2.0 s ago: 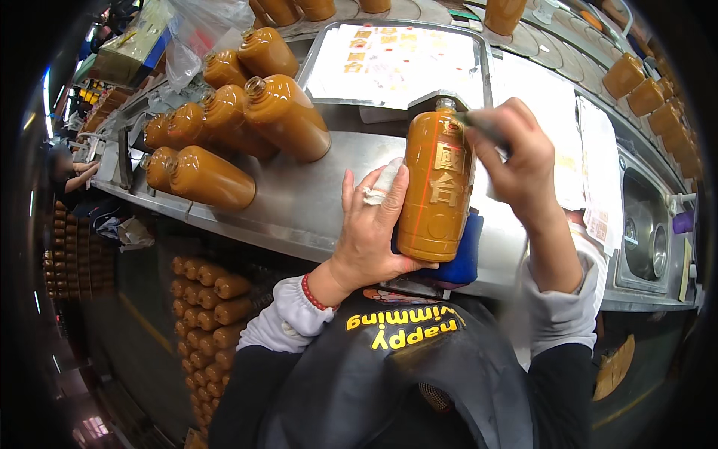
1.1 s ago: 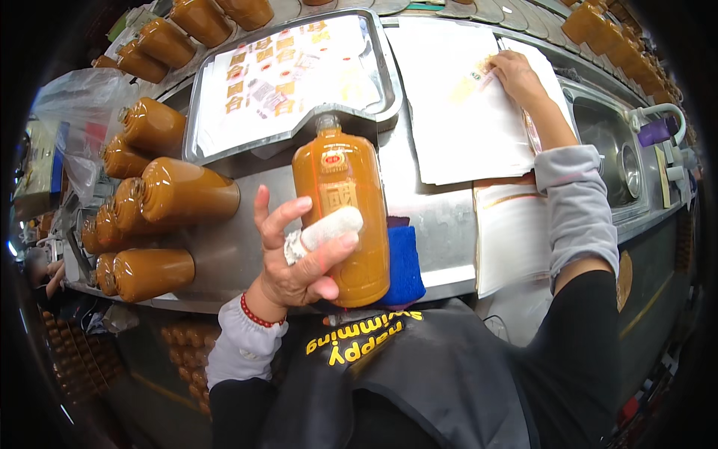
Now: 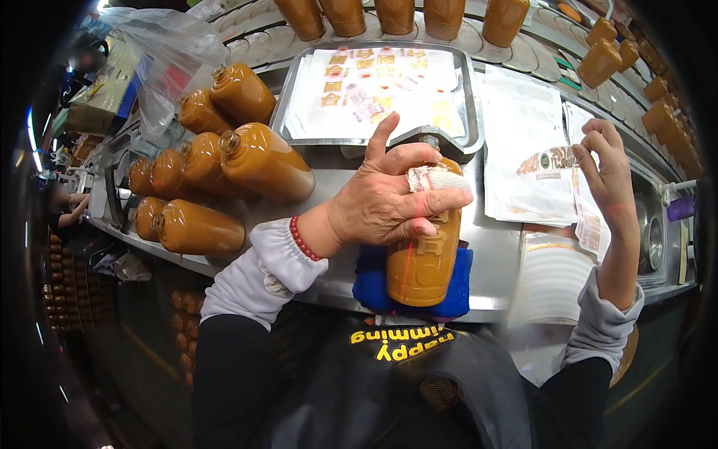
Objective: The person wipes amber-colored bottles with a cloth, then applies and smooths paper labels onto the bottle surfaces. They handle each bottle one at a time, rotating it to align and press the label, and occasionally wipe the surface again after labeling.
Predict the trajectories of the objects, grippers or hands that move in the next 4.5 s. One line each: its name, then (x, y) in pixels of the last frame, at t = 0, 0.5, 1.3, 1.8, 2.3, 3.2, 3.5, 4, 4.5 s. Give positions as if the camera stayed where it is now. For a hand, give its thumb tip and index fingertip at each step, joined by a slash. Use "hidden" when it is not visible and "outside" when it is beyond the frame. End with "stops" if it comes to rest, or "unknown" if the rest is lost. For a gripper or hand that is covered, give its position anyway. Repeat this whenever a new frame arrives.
transparent label strip with green seal: (546, 163) (549, 204) (430, 268) (432, 264) (433, 264) (431, 261) stops
green squeegee with black grip: hidden hidden hidden hidden hidden (494, 259) (480, 268) (459, 286) (459, 280)
left hand: (441, 236)/(464, 197) (433, 189)/(447, 151) (394, 268)/(390, 272) (394, 258)/(389, 264) (394, 258)/(388, 265) (396, 258)/(380, 262) (391, 256)/(378, 230) (398, 267)/(383, 215) (405, 295)/(385, 217)
right hand: (578, 148)/(588, 152) (577, 196)/(590, 202) (487, 267)/(497, 277) (482, 261)/(492, 269) (478, 261)/(488, 266) (480, 252)/(484, 246) (480, 261)/(485, 240) (458, 279)/(458, 270) (463, 269)/(464, 261)

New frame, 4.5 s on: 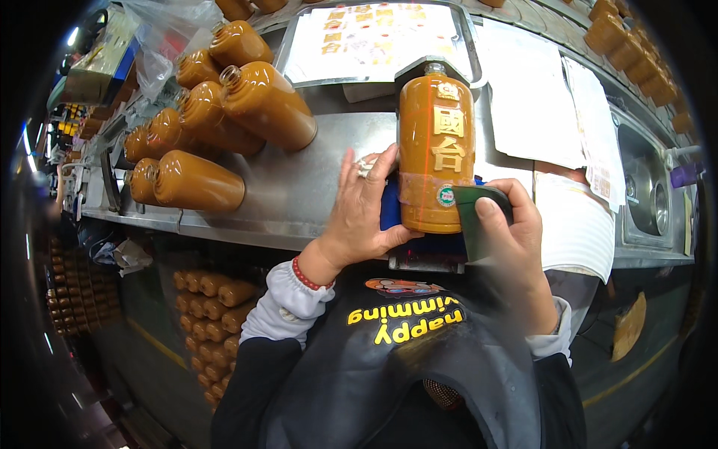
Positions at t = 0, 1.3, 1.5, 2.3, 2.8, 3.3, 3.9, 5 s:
green squeegee with black grip: (478, 216) hidden hidden (492, 196) (480, 208) (479, 202) (456, 201) (490, 204)
left hand: (420, 238)/(395, 150) (436, 237)/(394, 152) (443, 237)/(395, 149) (431, 238)/(393, 154) (433, 252)/(439, 189) (439, 253)/(458, 216) (427, 230)/(397, 154) (410, 181)/(401, 141)
right hand: (482, 201)/(480, 196) (486, 215)/(469, 185) (504, 211)/(498, 176) (494, 180)/(494, 173) (480, 192)/(482, 182) (480, 189)/(481, 180) (463, 222)/(465, 200) (501, 185)/(493, 184)

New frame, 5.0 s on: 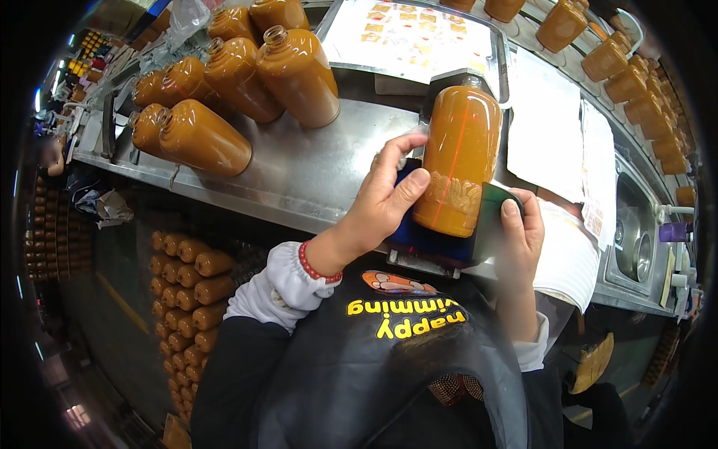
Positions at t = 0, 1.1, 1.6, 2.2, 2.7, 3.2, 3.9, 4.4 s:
transparent label strip with green seal: (451, 193) (457, 195) (462, 196) (468, 196) (465, 195) (462, 195) (464, 197) (454, 195)
left hand: (427, 179)/(423, 141) (418, 196)/(422, 169) (418, 196)/(421, 171) (428, 184)/(417, 176) (437, 179)/(429, 153) (427, 181)/(427, 150) (441, 237)/(432, 178) (433, 233)/(408, 162)
right hand: (508, 201)/(501, 199) (509, 209)/(502, 205) (513, 212)/(506, 206) (515, 214)/(507, 200) (457, 237)/(460, 195) (458, 239)/(458, 196) (498, 201)/(496, 196) (483, 217)/(489, 202)

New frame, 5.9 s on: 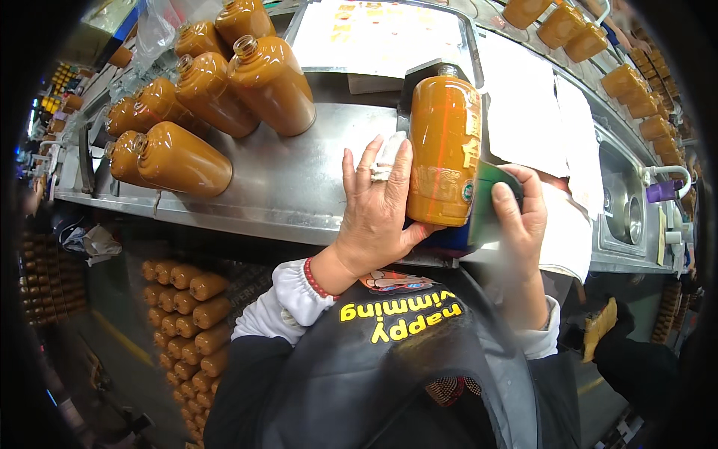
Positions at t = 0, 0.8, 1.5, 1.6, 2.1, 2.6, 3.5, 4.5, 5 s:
green squeegee with black grip: (492, 198) (491, 204) (499, 205) (500, 212) (496, 230) (492, 232) (501, 210) hidden hidden
left hand: (439, 224)/(403, 144) (400, 231)/(432, 225) (424, 224)/(427, 163) (428, 224)/(422, 155) (427, 219)/(407, 144) (446, 206)/(419, 125) (427, 224)/(402, 141) (426, 230)/(417, 157) (419, 226)/(417, 150)
right hand: (494, 186)/(495, 172) (480, 190)/(481, 179) (478, 192)/(483, 181) (486, 198)/(490, 185) (479, 223)/(474, 206) (477, 220)/(471, 207) (488, 199)/(481, 181) (478, 191)/(481, 191) (489, 192)/(489, 198)

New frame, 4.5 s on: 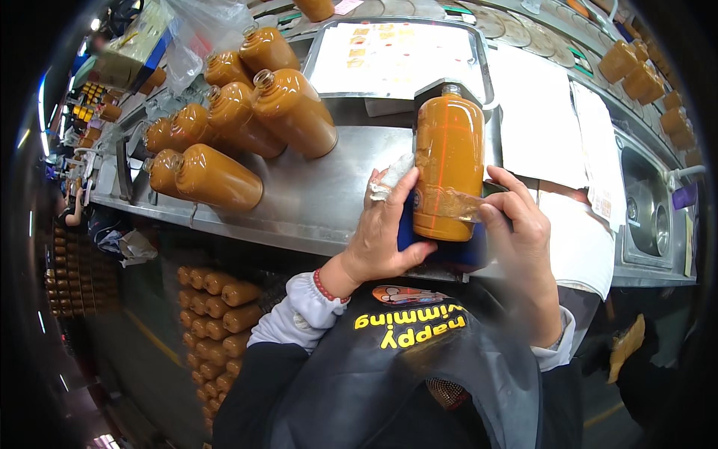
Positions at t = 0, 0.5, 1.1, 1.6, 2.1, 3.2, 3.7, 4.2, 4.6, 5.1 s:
transparent label strip with green seal: (448, 203) (458, 204) (484, 209) (465, 204) (457, 204) (472, 205) (469, 207) (471, 205) (466, 204) (456, 205)
left hand: (435, 245)/(424, 175) (431, 241)/(423, 169) (472, 197)/(473, 186) (447, 192)/(456, 181) (432, 237)/(428, 164) (456, 220)/(427, 149) (436, 222)/(412, 157) (450, 222)/(413, 152) (452, 221)/(417, 149) (428, 214)/(405, 157)
right hand: (484, 206)/(488, 206) (497, 207)/(498, 213) (498, 221)/(499, 197) (504, 211)/(494, 189) (494, 211)/(500, 214) (512, 202)/(525, 206) (504, 207)/(519, 208) (515, 199)/(527, 201) (502, 199)/(514, 203) (466, 254)/(458, 220)

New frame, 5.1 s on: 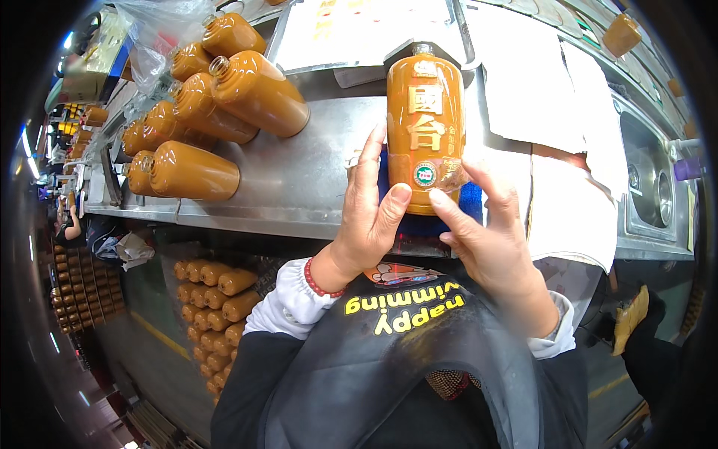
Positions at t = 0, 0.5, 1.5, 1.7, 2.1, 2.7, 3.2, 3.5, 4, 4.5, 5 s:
amber bottle with gold characters: (426, 134) (425, 131) (425, 131) (425, 131) (426, 132) (407, 124) (407, 128) (409, 129) (423, 132) (421, 134) (416, 131)
transparent label strip with green seal: (439, 175) (444, 171) (442, 170) (426, 167) (439, 173) (427, 171) (417, 170) (420, 168) (427, 171) (428, 172) (436, 172)
green squeegee with black grip: hidden hidden hidden hidden hidden (445, 173) (476, 165) (479, 168) (493, 173) (484, 192) (478, 193)
left hand: (406, 187)/(378, 126) (414, 224)/(431, 196) (427, 217)/(445, 202) (436, 209)/(457, 185) (434, 173)/(402, 104) (417, 220)/(407, 149) (417, 211)/(385, 137) (413, 210)/(379, 141) (419, 216)/(391, 151) (427, 215)/(412, 143) (417, 165)/(427, 154)
right hand: (455, 228)/(440, 191) (492, 213)/(485, 177) (469, 170)/(474, 181) (467, 169)/(473, 179) (471, 169)/(478, 177) (452, 171)/(462, 146) (465, 152)/(473, 140) (463, 154)/(477, 139) (486, 155)/(491, 148) (481, 172)/(481, 163) (479, 178)/(476, 159)

